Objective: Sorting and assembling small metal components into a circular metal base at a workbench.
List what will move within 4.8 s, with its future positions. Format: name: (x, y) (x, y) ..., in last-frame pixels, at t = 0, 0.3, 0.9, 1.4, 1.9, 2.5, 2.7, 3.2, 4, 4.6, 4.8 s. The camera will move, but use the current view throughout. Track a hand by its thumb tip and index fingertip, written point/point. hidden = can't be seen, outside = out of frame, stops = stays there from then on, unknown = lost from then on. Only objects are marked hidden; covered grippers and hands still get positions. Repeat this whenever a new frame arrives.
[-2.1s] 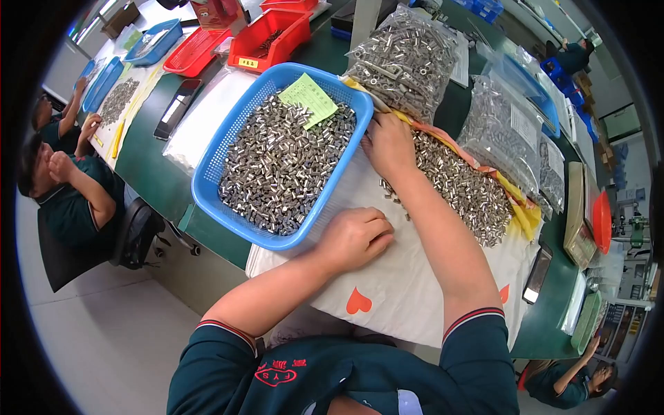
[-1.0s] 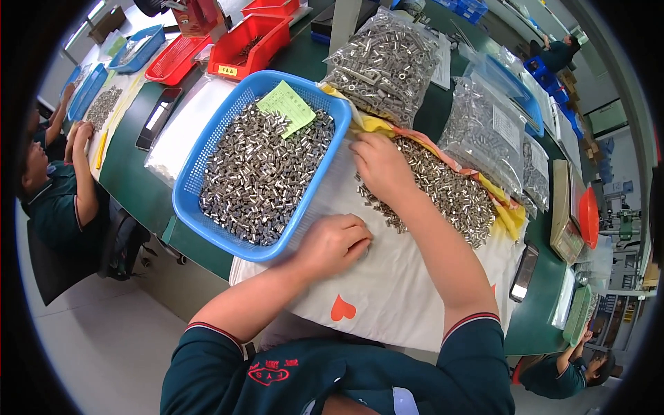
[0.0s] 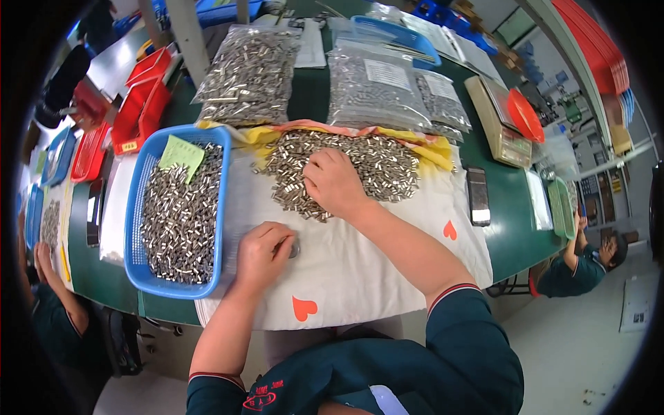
pile of small metal sleeves: (348, 168) (335, 172) (314, 169) (341, 167) (338, 161) (348, 159) (323, 169) (344, 168) (340, 171) (351, 170) (350, 168)
left hand: (291, 239)/(290, 236) (286, 241)/(286, 236) (277, 239)/(276, 235) (299, 240)/(297, 236) (301, 232)/(300, 229) (304, 233)/(302, 230) (291, 237)/(292, 234) (292, 241)/(291, 237) (306, 223)/(303, 211) (302, 244)/(301, 234) (292, 258)/(292, 248)
right hand: (312, 180)/(311, 175) (410, 157)/(412, 152) (386, 159)/(395, 152) (401, 154)/(409, 149) (394, 156)/(396, 141) (385, 170)/(397, 153) (347, 171)/(357, 145) (292, 199)/(294, 190) (396, 201)/(390, 192) (280, 178)/(276, 172) (257, 174)/(252, 174)

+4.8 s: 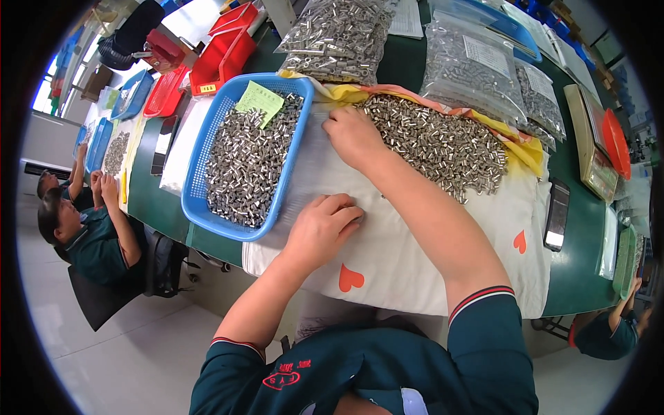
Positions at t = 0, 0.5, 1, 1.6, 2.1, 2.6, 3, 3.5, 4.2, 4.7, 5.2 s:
round metal ring gauge: hidden hidden (359, 202) (395, 233) (393, 245) (403, 225) (403, 208) (403, 217) (400, 226) (406, 243) (405, 234)
small metal sleeve: hidden hidden hidden hidden hidden (432, 183) (414, 207) (408, 218) (392, 224) (409, 244) (426, 264)
left hand: (353, 223)/(356, 213) (359, 225)/(366, 213) (362, 206)/(371, 195) (387, 240)/(405, 221) (372, 259)/(397, 242) (396, 237)/(409, 220) (397, 216)/(407, 192) (399, 227)/(408, 205) (400, 235)/(408, 216) (401, 255)/(411, 235) (400, 243)/(410, 224)
right hand: (335, 132)/(331, 131) (390, 158)/(386, 150) (421, 172)/(416, 165) (416, 225)/(410, 217) (419, 219)/(416, 213) (435, 188)/(434, 180) (419, 214)/(419, 206) (415, 221)/(416, 216) (412, 229)/(414, 223) (427, 211)/(425, 207) (427, 218)/(426, 213)

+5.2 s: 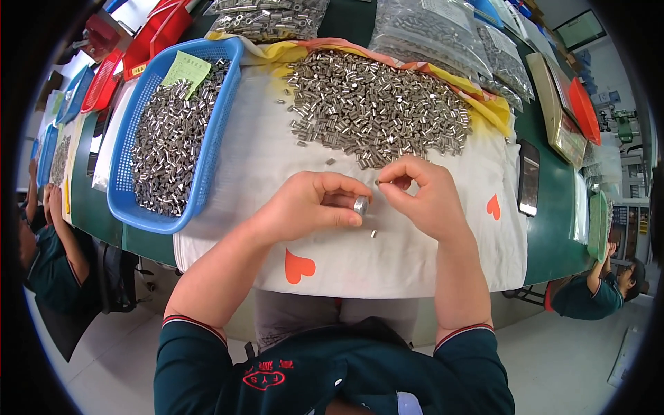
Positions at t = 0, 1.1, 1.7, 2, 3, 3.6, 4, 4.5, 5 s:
round metal ring gauge: (361, 205) (366, 217) (360, 191) (362, 194) (359, 173) (351, 160) (364, 198) (362, 193) (360, 187)
small metal sleeve: (378, 183) hidden (357, 249) stops
small metal sleeve: hidden hidden (375, 187) (365, 198) (356, 234) stops
left hand: (357, 219)/(366, 194) (360, 231)/(371, 205) (358, 206)/(368, 180) (356, 208)/(366, 181) (356, 182)/(364, 162) (344, 165)/(350, 141) (360, 210)/(372, 184) (356, 205)/(367, 179) (358, 199)/(362, 174)
right hand: (387, 186)/(385, 180) (374, 175)/(371, 165) (385, 187)/(382, 183) (374, 202)/(375, 198) (375, 232)/(373, 224) (349, 246)/(348, 240) (396, 173)/(394, 168) (388, 176)/(387, 170) (375, 196)/(375, 192)

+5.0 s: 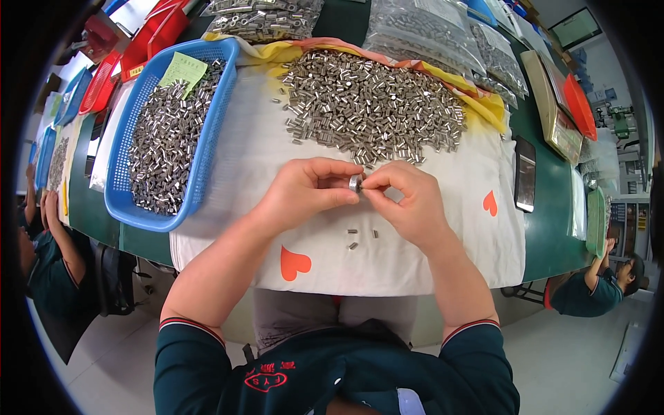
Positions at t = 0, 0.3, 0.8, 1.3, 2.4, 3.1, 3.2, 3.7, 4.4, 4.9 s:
round metal ring gauge: (356, 184) (355, 185) (359, 191) (357, 179) (359, 187) (361, 190) (358, 195) (363, 195) (358, 183) (359, 197)
small metal sleeve: (362, 185) (360, 186) (329, 226) stops
small metal sleeve: hidden hidden hidden (361, 180) (349, 218) stops
small metal sleeve: hidden hidden hidden hidden (383, 173) (367, 192) (363, 195) (328, 228) stops
small metal sleeve: hidden hidden hidden hidden hidden hidden hidden hidden (364, 184) (364, 198)
left hand: (354, 196)/(358, 171) (355, 198)/(358, 173) (357, 207)/(364, 183) (354, 192)/(358, 167) (357, 204)/(363, 181) (359, 202)/(361, 178) (360, 206)/(363, 184) (360, 212)/(366, 189) (355, 196)/(359, 173) (360, 209)/(367, 186)
right hand: (371, 193)/(371, 188) (373, 193)/(371, 185) (374, 173)/(374, 165) (371, 188)/(370, 181) (392, 175)/(390, 171) (375, 193)/(376, 185) (378, 193)/(376, 183) (390, 169)/(388, 163) (372, 191)/(374, 188) (376, 194)/(382, 187)

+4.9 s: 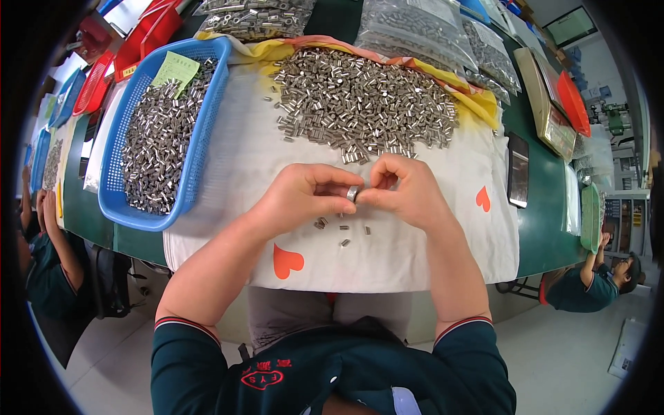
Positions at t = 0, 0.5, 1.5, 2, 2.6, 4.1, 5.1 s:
round metal ring gauge: (353, 194) (351, 177) (354, 190) (353, 183) (351, 177) (360, 210) (345, 170)
small metal sleeve: (357, 195) (331, 215) (331, 215) (331, 215) (331, 215) hidden hidden
left hand: (353, 206)/(360, 183) (348, 192)/(353, 168) (354, 202)/(357, 178) (351, 199)/(356, 176) (350, 189)/(351, 167) (355, 226)/(366, 198) (344, 182)/(346, 158)
right hand: (369, 190)/(375, 184) (373, 168)/(370, 162) (374, 177)/(375, 168) (376, 165)/(378, 161) (364, 185)/(367, 180) (362, 162)/(359, 157) (361, 179)/(359, 174)

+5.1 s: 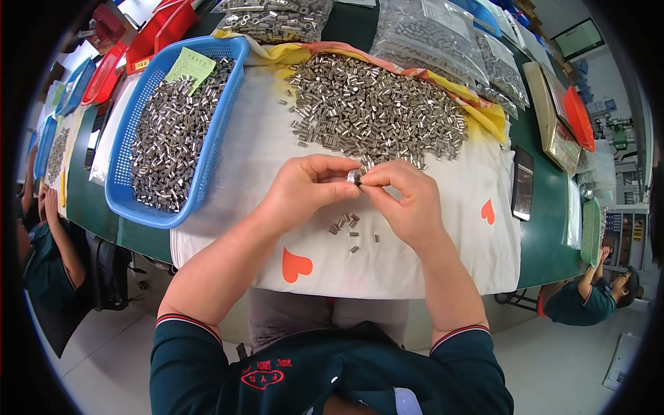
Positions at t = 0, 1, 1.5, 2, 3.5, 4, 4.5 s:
round metal ring gauge: (355, 177) (356, 175) (359, 182) (365, 196) (357, 183) (358, 183) (355, 176)
left hand: (354, 189)/(356, 165) (353, 185)/(356, 161) (358, 196)/(360, 174) (360, 210)/(368, 187) (356, 195)/(358, 173) (353, 196)/(360, 173) (351, 189)/(356, 165)
right hand: (370, 187)/(369, 182) (376, 181)/(373, 174) (371, 187)/(373, 178) (368, 169)/(366, 162) (373, 187)/(372, 179) (376, 175)/(376, 167) (382, 170)/(381, 165)

